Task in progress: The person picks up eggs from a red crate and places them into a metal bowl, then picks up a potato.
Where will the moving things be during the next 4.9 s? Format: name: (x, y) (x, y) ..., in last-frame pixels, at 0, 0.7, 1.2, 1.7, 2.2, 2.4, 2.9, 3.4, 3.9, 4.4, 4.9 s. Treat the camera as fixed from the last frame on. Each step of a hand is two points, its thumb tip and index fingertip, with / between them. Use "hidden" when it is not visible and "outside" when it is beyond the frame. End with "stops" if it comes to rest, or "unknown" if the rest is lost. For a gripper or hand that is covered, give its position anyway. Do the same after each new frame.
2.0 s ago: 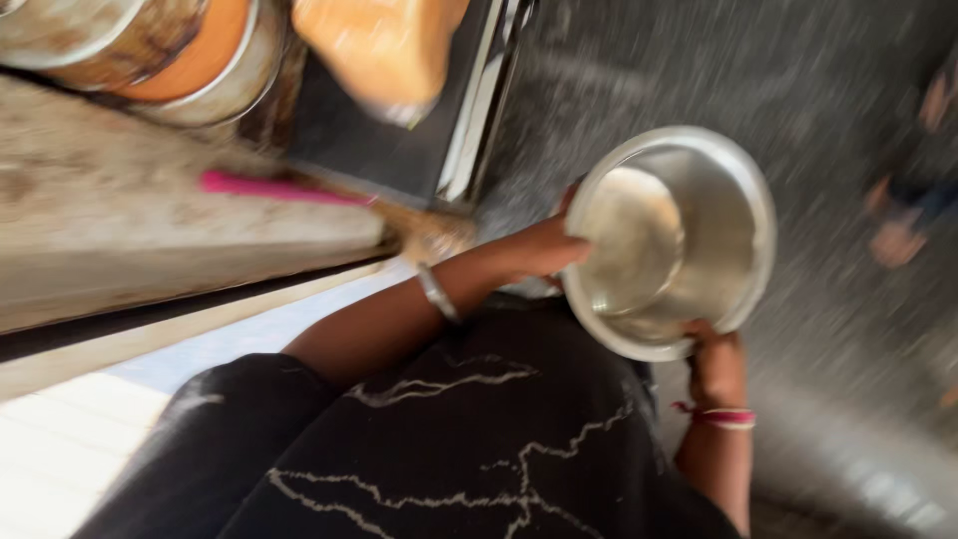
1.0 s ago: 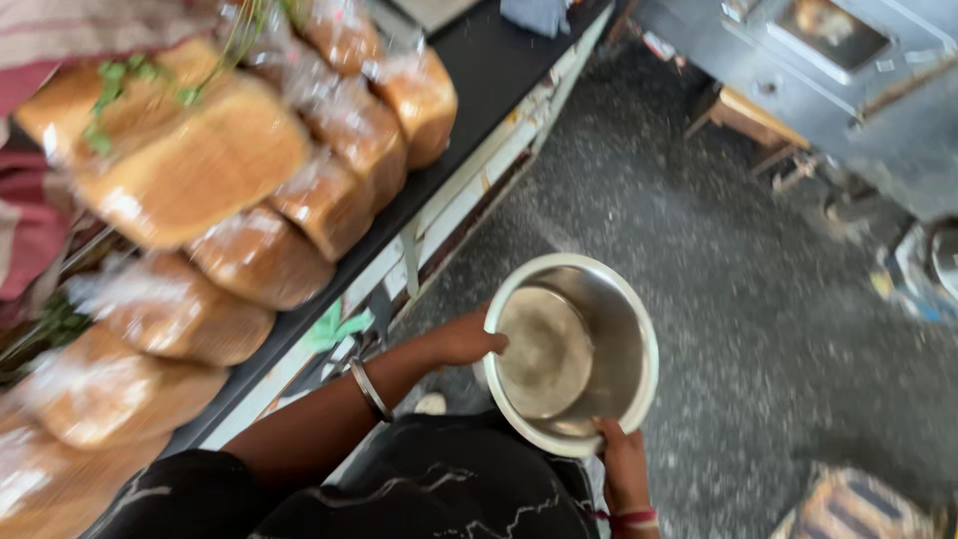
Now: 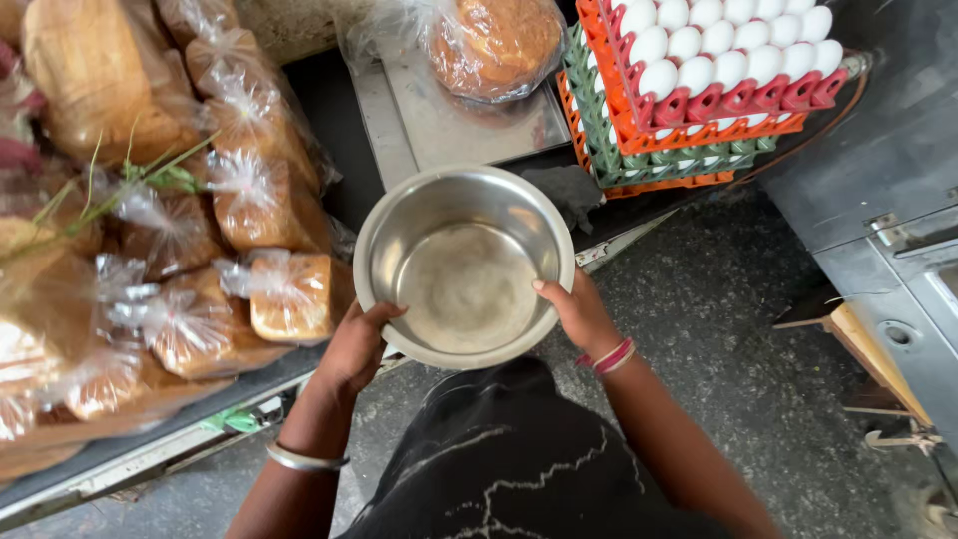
steel bowl: (464, 266) (468, 192) (479, 178) stops
white egg: (657, 79) (657, 79) (657, 79) (657, 79) (662, 74) (666, 73) (633, 78) (688, 78) (695, 83) (652, 161) (520, 196)
white egg: (825, 57) (825, 57) (825, 57) (825, 57) (825, 50) (828, 49) (872, 50) (853, 44) (862, 36) (844, 76) (645, 150)
white egg: (695, 75) (695, 75) (695, 75) (695, 75) (695, 75) (695, 75) (695, 75) (695, 65) (695, 67) (624, 132) (497, 162)
white egg: (796, 60) (796, 60) (796, 60) (796, 60) (796, 60) (796, 60) (796, 60) (798, 48) (814, 37) (827, 60) (607, 134)
left hand: (397, 306)/(401, 289) (419, 255)/(413, 243) (505, 167)/(484, 139) (695, 77)/(691, 26) (686, 79)/(693, 22) (686, 73)/(700, 16) (665, 64)/(655, 34) (738, 42)/(729, 5) (733, 59)/(729, 10) (647, 109)/(642, 98) (519, 141)/(495, 130)
right hand: (538, 283)/(531, 266) (553, 183)/(539, 137) (810, 104)/(753, 93) (859, 14)/outside (835, 57)/(833, 7) (834, 58)/(844, 8) (922, 25)/(897, 0) (820, 34)/outside (817, 40)/outside (886, 12)/(811, 42) (626, 136)/(595, 115)

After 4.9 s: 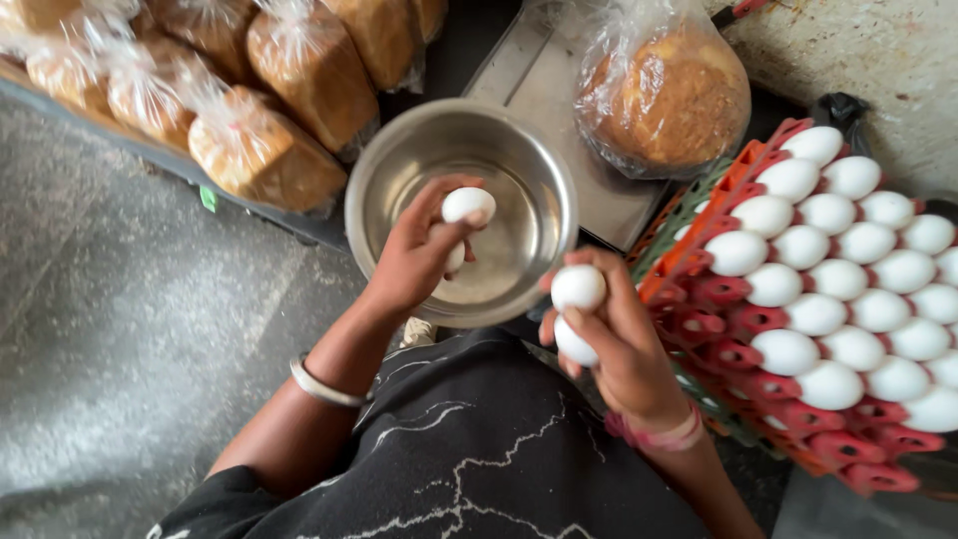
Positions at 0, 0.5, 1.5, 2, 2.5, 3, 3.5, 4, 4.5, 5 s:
white egg: (452, 256) hidden hidden hidden hidden hidden (434, 222) stops
white egg: (576, 340) hidden hidden hidden hidden hidden (486, 225) stops
white egg: (469, 208) (452, 236) (429, 272) (438, 268) (435, 263) (431, 254) stops
white egg: (578, 287) (519, 286) (447, 283) (457, 277) (458, 274) stops
left hand: (477, 210)/(480, 180) (431, 228)/(442, 228) (406, 252)/(418, 250) (421, 236)/(428, 237) (416, 234)/(427, 231) (410, 231)/(422, 230) (443, 209)/(477, 180) (606, 307)/(628, 271) (796, 373)/(853, 345) (793, 378)/(857, 352)
right hand: (569, 310)/(571, 260) (478, 251)/(465, 219) (460, 293)/(447, 267) (476, 276)/(462, 251) (479, 275)/(476, 259) (475, 279)/(471, 261) (510, 203)/(512, 177) (871, 451)/(904, 446) (821, 412)/(899, 380) (824, 414)/(903, 385)

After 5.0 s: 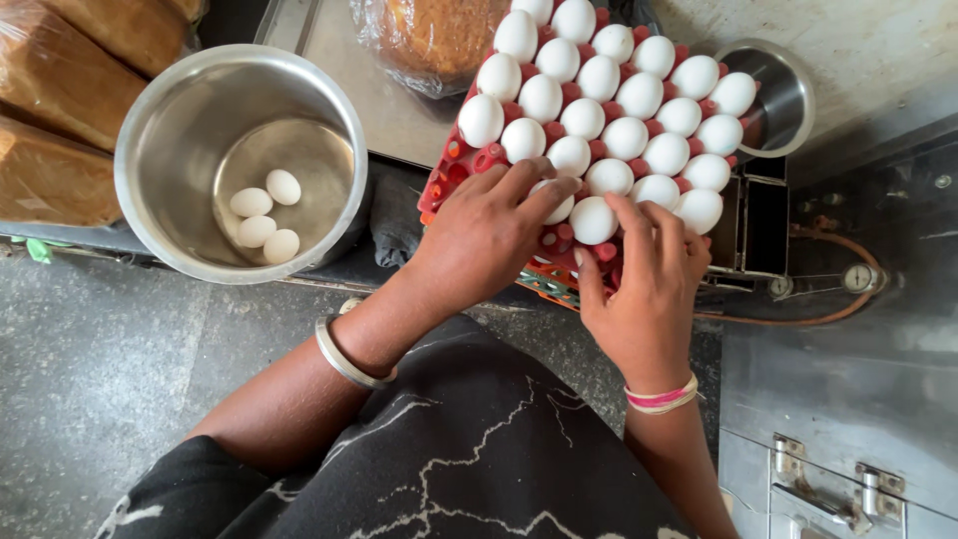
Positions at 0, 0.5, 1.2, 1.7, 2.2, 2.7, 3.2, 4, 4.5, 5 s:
right hand: (581, 252)/(614, 195) (714, 234)/(740, 213) (566, 241)/(583, 185) (568, 238)/(581, 182) (567, 237)/(582, 182) (571, 241)/(587, 188) (573, 244)/(589, 188) (577, 242)/(594, 187) stops

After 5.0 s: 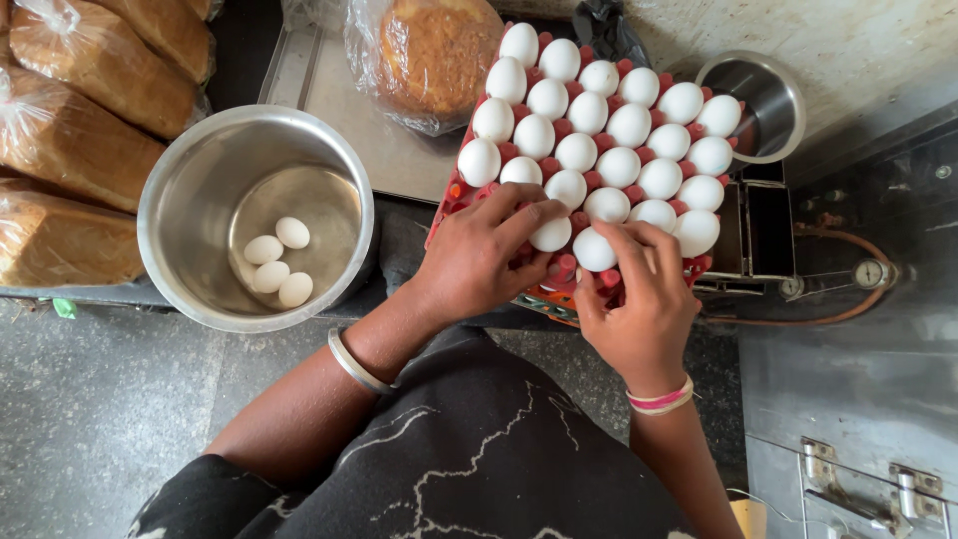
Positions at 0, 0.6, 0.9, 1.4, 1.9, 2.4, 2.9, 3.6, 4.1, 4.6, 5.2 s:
white egg: (549, 231) (469, 203) stops
white egg: (596, 249) (530, 224) (507, 219) stops
white egg: (695, 232) (695, 232) (695, 232) (695, 232) (695, 232) (712, 192) (563, 223) (560, 229) stops
white egg: (718, 115) (718, 115) (718, 115) (718, 115) (725, 114) (723, 109) (641, 246) (598, 253) stops
white egg: (709, 156) (709, 156) (709, 156) (709, 156) (709, 156) (709, 156) (709, 156) (709, 156) (715, 159) (766, 113) (737, 249)
white egg: (700, 193) (700, 193) (700, 193) (700, 193) (700, 193) (700, 193) (700, 193) (700, 193) (715, 193) (687, 225) (652, 266)
left hand: (548, 260)/(567, 206) (456, 235)/(478, 176) (451, 235)/(477, 175) (442, 238)/(456, 153) (683, 283)/(710, 236) (718, 244)/(734, 215) (582, 247)/(589, 189) (628, 273)/(635, 209) (732, 226)/(747, 188) (738, 192)/(739, 186) (647, 270)/(678, 242)
right hand: (584, 267)/(598, 223) (521, 248)/(528, 193) (499, 243)/(499, 186) (599, 256)/(614, 221) (740, 124)/(750, 76) (723, 125)/(729, 91) (654, 254)/(676, 208) (759, 170)/(766, 131) (730, 182)/(727, 133) (796, 126)/(778, 98) (754, 265)/(764, 224)

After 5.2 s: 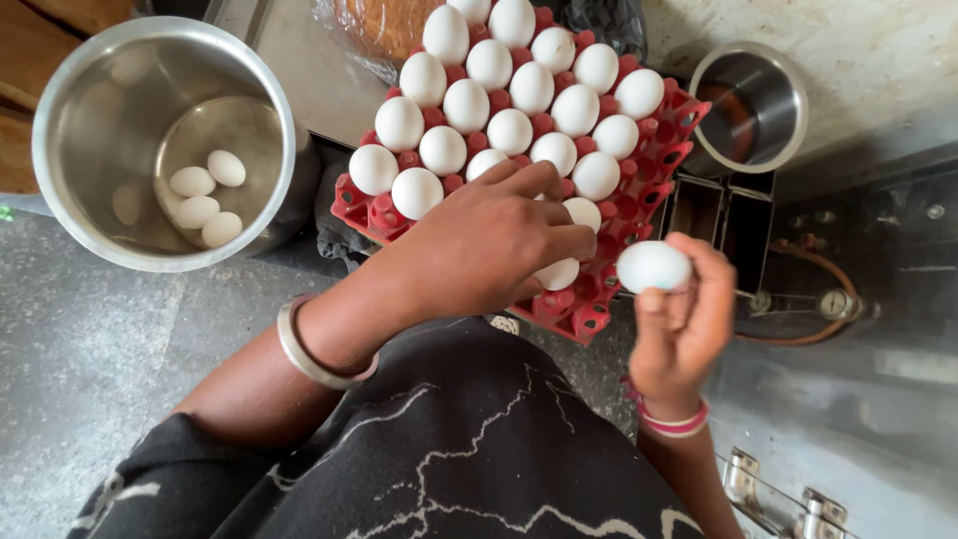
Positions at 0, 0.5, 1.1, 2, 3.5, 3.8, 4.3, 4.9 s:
white egg: (653, 268) (604, 290) (245, 248) (260, 218) (264, 202) stops
white egg: (557, 271) (541, 266) (505, 276) (505, 276) (561, 265) (554, 262) (522, 232) (455, 222)
white egg: (581, 214) (581, 214) (581, 214) hidden (584, 228) (584, 227) (752, 123) (672, 104)
white egg: (596, 175) (596, 175) (596, 175) (596, 175) (596, 175) (596, 175) (596, 175) (534, 190)
left hand: (540, 276)/(575, 252) (491, 313)/(515, 268) (128, 241)/(92, 223) (128, 257)/(90, 220) (552, 306)/(589, 264) (560, 295)/(584, 273) (512, 238)/(534, 216) (619, 189)/(616, 180)
right hand: (654, 290)/(679, 246) (581, 303)/(624, 276) (218, 265)/(218, 204) (274, 218)/(270, 210) (610, 253)/(585, 207) (620, 235)/(584, 214) (802, 152)/(763, 116) (645, 124)/(646, 75)

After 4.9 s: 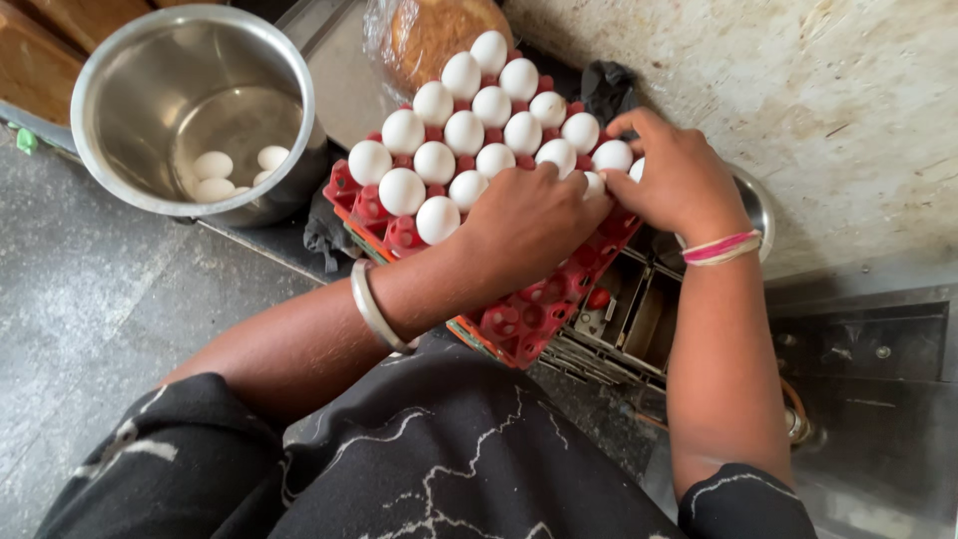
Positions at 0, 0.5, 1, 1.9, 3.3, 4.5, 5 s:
white egg: (411, 193) (350, 161) hidden hidden hidden hidden hidden
white egg: (638, 171) (653, 293) (137, 97) hidden hidden hidden hidden
white egg: (495, 198) (413, 179) (242, 108) hidden hidden hidden hidden
white egg: (612, 157) (666, 232) (172, 97) hidden hidden hidden hidden
left hand: (571, 218)/(570, 212) (389, 205)/(402, 125) (220, 116)/(222, 92) (245, 136)/(254, 132) (237, 153)/(251, 133) (179, 124)/(177, 93) (214, 165)/(228, 130)
right hand: (608, 175)/(616, 136) (691, 273)/(673, 204) (134, 102)/(153, 70) (233, 180)/(227, 159) (507, 188)/(521, 151) (221, 124)/(283, 61) (289, 187)/(309, 155)

